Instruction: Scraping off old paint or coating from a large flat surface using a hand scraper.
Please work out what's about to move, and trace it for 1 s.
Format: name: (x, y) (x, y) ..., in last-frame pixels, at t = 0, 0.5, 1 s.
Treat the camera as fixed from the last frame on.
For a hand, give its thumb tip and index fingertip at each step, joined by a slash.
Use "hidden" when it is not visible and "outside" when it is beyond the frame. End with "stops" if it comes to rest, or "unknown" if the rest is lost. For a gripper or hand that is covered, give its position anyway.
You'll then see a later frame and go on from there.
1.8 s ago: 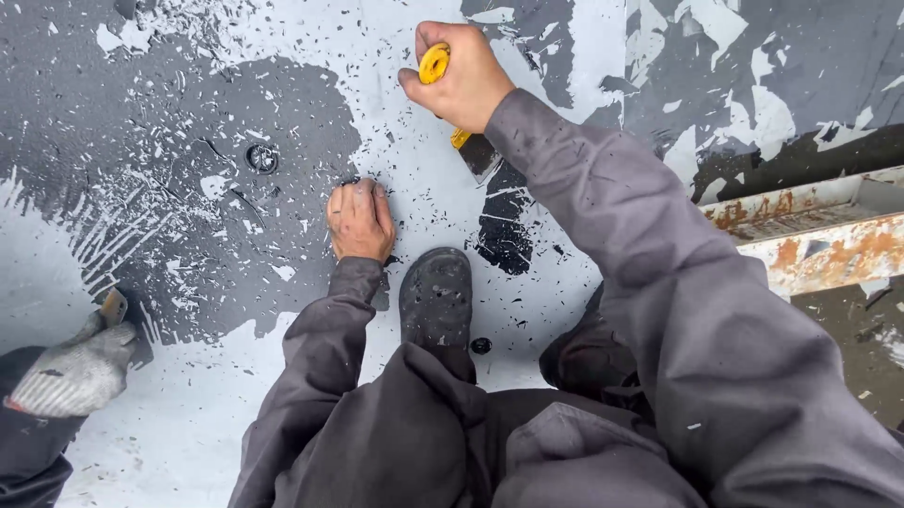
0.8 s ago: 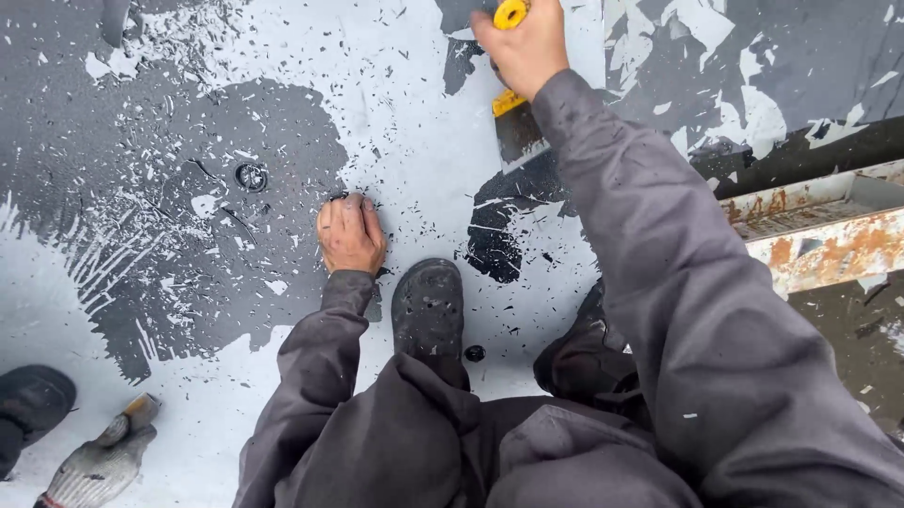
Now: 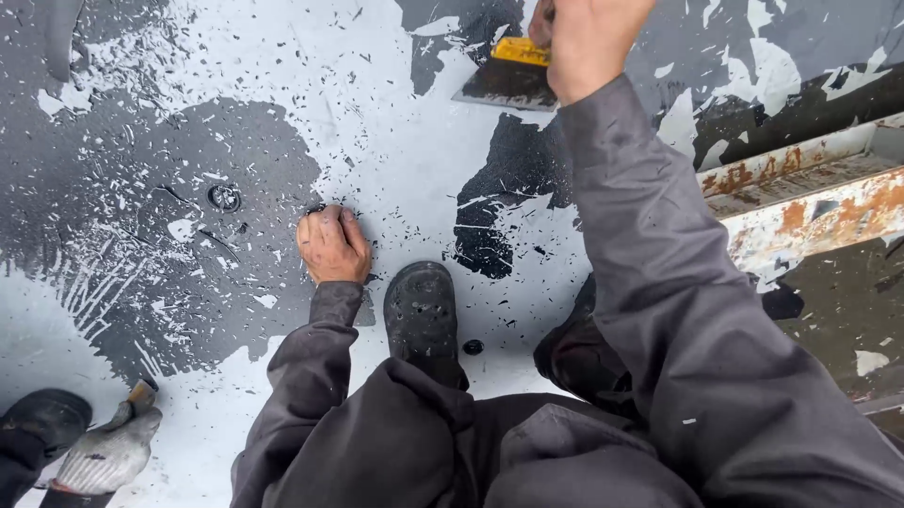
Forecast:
yellow-handled scraper: (520, 54) (501, 85) (483, 93)
right hand: outside/(556, 2) outside/(529, 15) (445, 5)/(478, 7)

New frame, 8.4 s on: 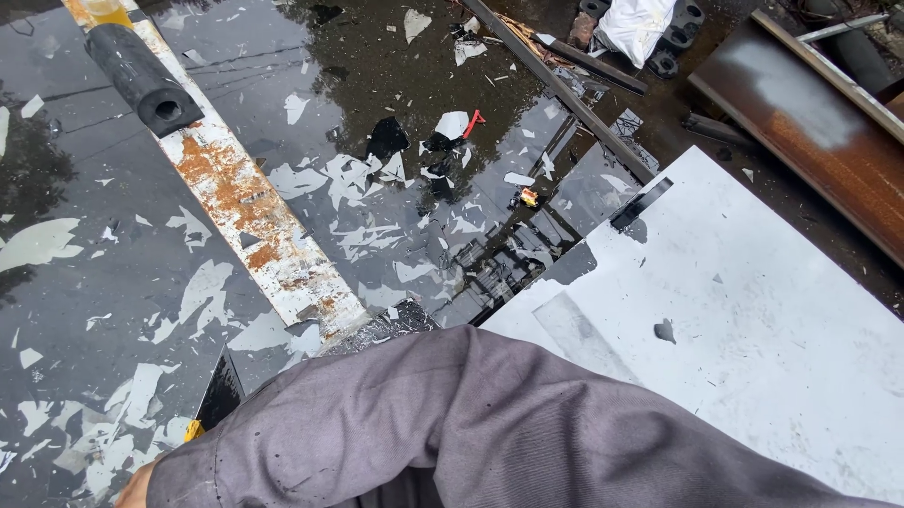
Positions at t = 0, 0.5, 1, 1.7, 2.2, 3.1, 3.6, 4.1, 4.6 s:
yellow-handled scraper: (198, 423) (238, 388) (285, 347) (362, 319) (312, 432) (356, 445) (410, 443) (402, 443) (322, 400)

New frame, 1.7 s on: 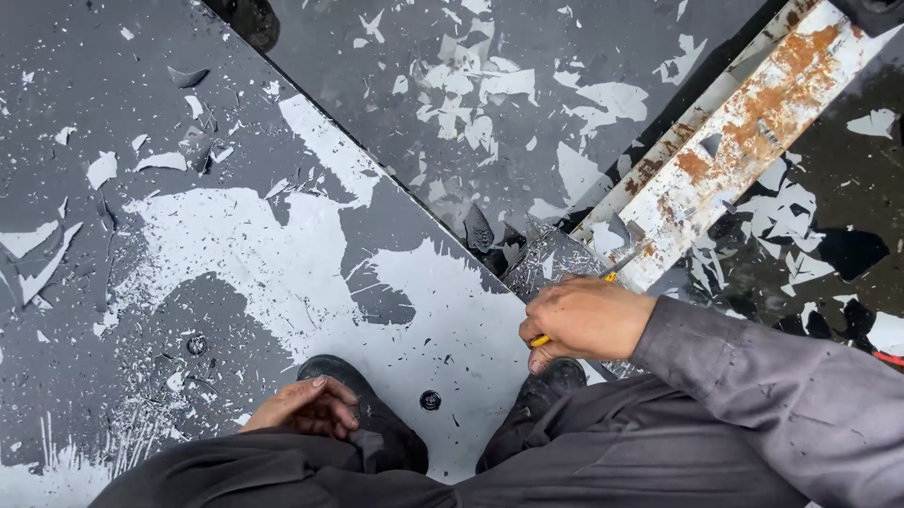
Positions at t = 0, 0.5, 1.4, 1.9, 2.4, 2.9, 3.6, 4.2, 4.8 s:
yellow-handled scraper: (605, 279) (484, 316) (442, 343) (460, 377) (446, 370) (425, 284) (409, 306) (406, 282) (423, 306)
left hand: (320, 378)/(348, 402) (365, 358)/(407, 378) (404, 318)/(424, 316) (443, 343)/(459, 345) (427, 334)/(434, 336) (400, 261)/(407, 268) (393, 282)/(390, 283) (399, 253)/(400, 252) (411, 276)/(411, 277)
right hand: (533, 378)/(533, 347) (476, 424)/(472, 391) (476, 392)/(452, 344) (454, 357)/(476, 348) (446, 347)/(459, 344) (418, 257)/(427, 252) (407, 281)/(416, 278) (412, 264)/(423, 262) (428, 284)/(437, 283)

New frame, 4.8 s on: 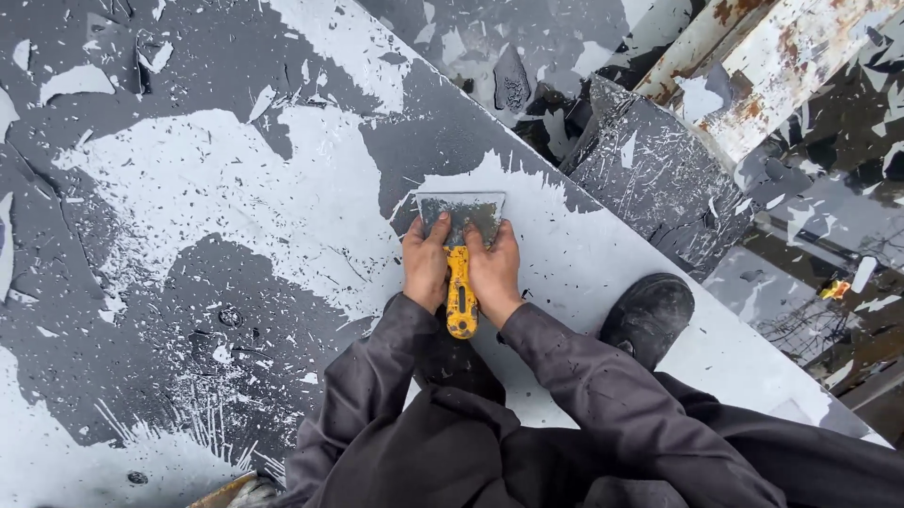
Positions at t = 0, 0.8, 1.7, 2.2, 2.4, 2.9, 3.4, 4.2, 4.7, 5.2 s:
yellow-handled scraper: (460, 253) (468, 225) (471, 166) (448, 281) (445, 288) (426, 248) (423, 265) (455, 231) (435, 217) (458, 204)
left hand: (440, 215)/(435, 211) (454, 184)/(452, 187) (446, 124)/(444, 124) (421, 261)/(422, 248) (411, 271)/(417, 264) (373, 238)/(395, 216) (371, 323)/(408, 319) (401, 278)/(427, 285) (390, 211)/(405, 210) (415, 194)/(429, 198)
right hand: (468, 229)/(476, 223) (476, 198)/(484, 194) (485, 106)/(493, 104) (438, 249)/(443, 243) (424, 267)/(434, 251) (409, 248)/(416, 225) (416, 270)/(443, 259) (454, 218)/(463, 228) (431, 205)/(438, 222) (451, 200)/(459, 213)

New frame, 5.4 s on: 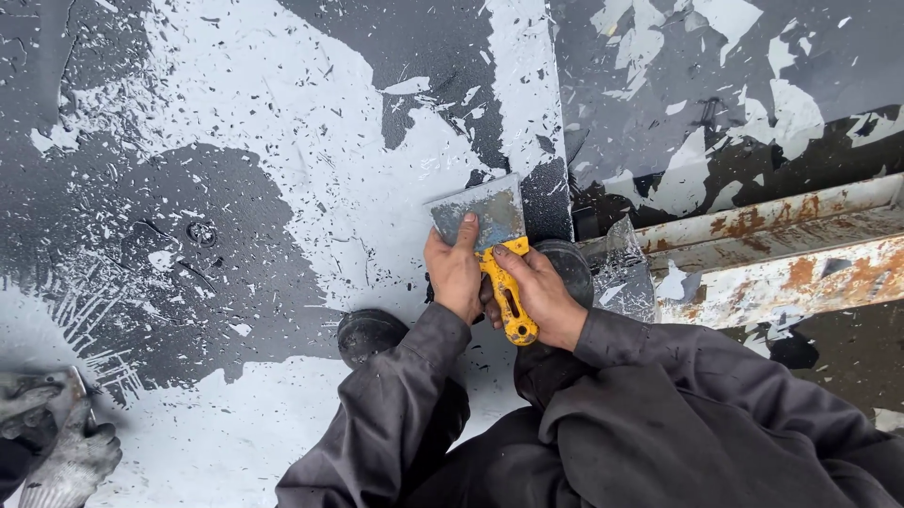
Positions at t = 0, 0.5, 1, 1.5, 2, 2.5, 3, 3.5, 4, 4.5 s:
yellow-handled scraper: (499, 253) (500, 246) (497, 232) (479, 253) (431, 219) (415, 212) (406, 208) (434, 211) (445, 207) (439, 194)
left hand: (468, 216)/(467, 219) (470, 211)/(467, 214) (464, 189)/(465, 191) (441, 225)/(447, 223) (391, 179)/(399, 188) (390, 159)/(394, 162) (393, 153)/(400, 162) (408, 153)/(410, 156) (407, 171)/(410, 173) (406, 151)/(405, 150)
right hand: (500, 250)/(491, 261) (502, 243)/(495, 255) (494, 226)/(486, 236) (477, 251)/(468, 272) (419, 212)/(414, 236) (405, 202)/(398, 222) (409, 204)/(384, 224) (437, 211)/(420, 230) (444, 206)/(438, 239) (435, 189)/(429, 221)

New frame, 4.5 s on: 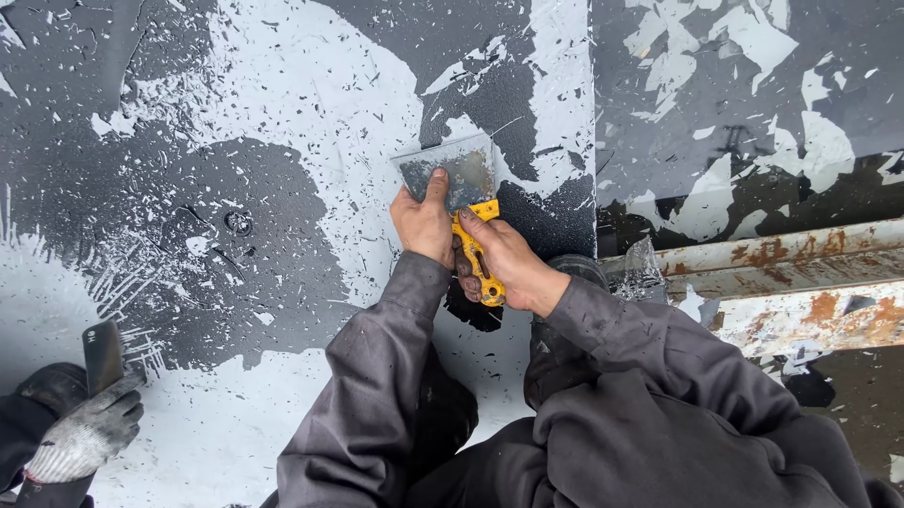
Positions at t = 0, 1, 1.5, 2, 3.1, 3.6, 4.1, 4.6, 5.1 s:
yellow-handled scraper: (468, 214) (475, 219) (472, 226) (493, 152) (555, 149) (473, 221) (507, 205) (498, 191) (573, 237)
left hand: (439, 170)/(437, 168) (440, 184)/(441, 183) (427, 197)/(424, 187) (452, 109)/(450, 106) (525, 88)/(522, 94) (444, 180)/(432, 171) (484, 157)/(476, 145) (483, 131)/(484, 134) (560, 203)/(558, 197)
right hand: (466, 211)/(456, 240) (480, 227)/(472, 229) (477, 243)/(469, 248) (499, 162)/(492, 173) (559, 157)/(537, 182) (480, 227)/(467, 243) (517, 211)/(502, 224) (505, 198)/(487, 223) (576, 250)/(564, 252)

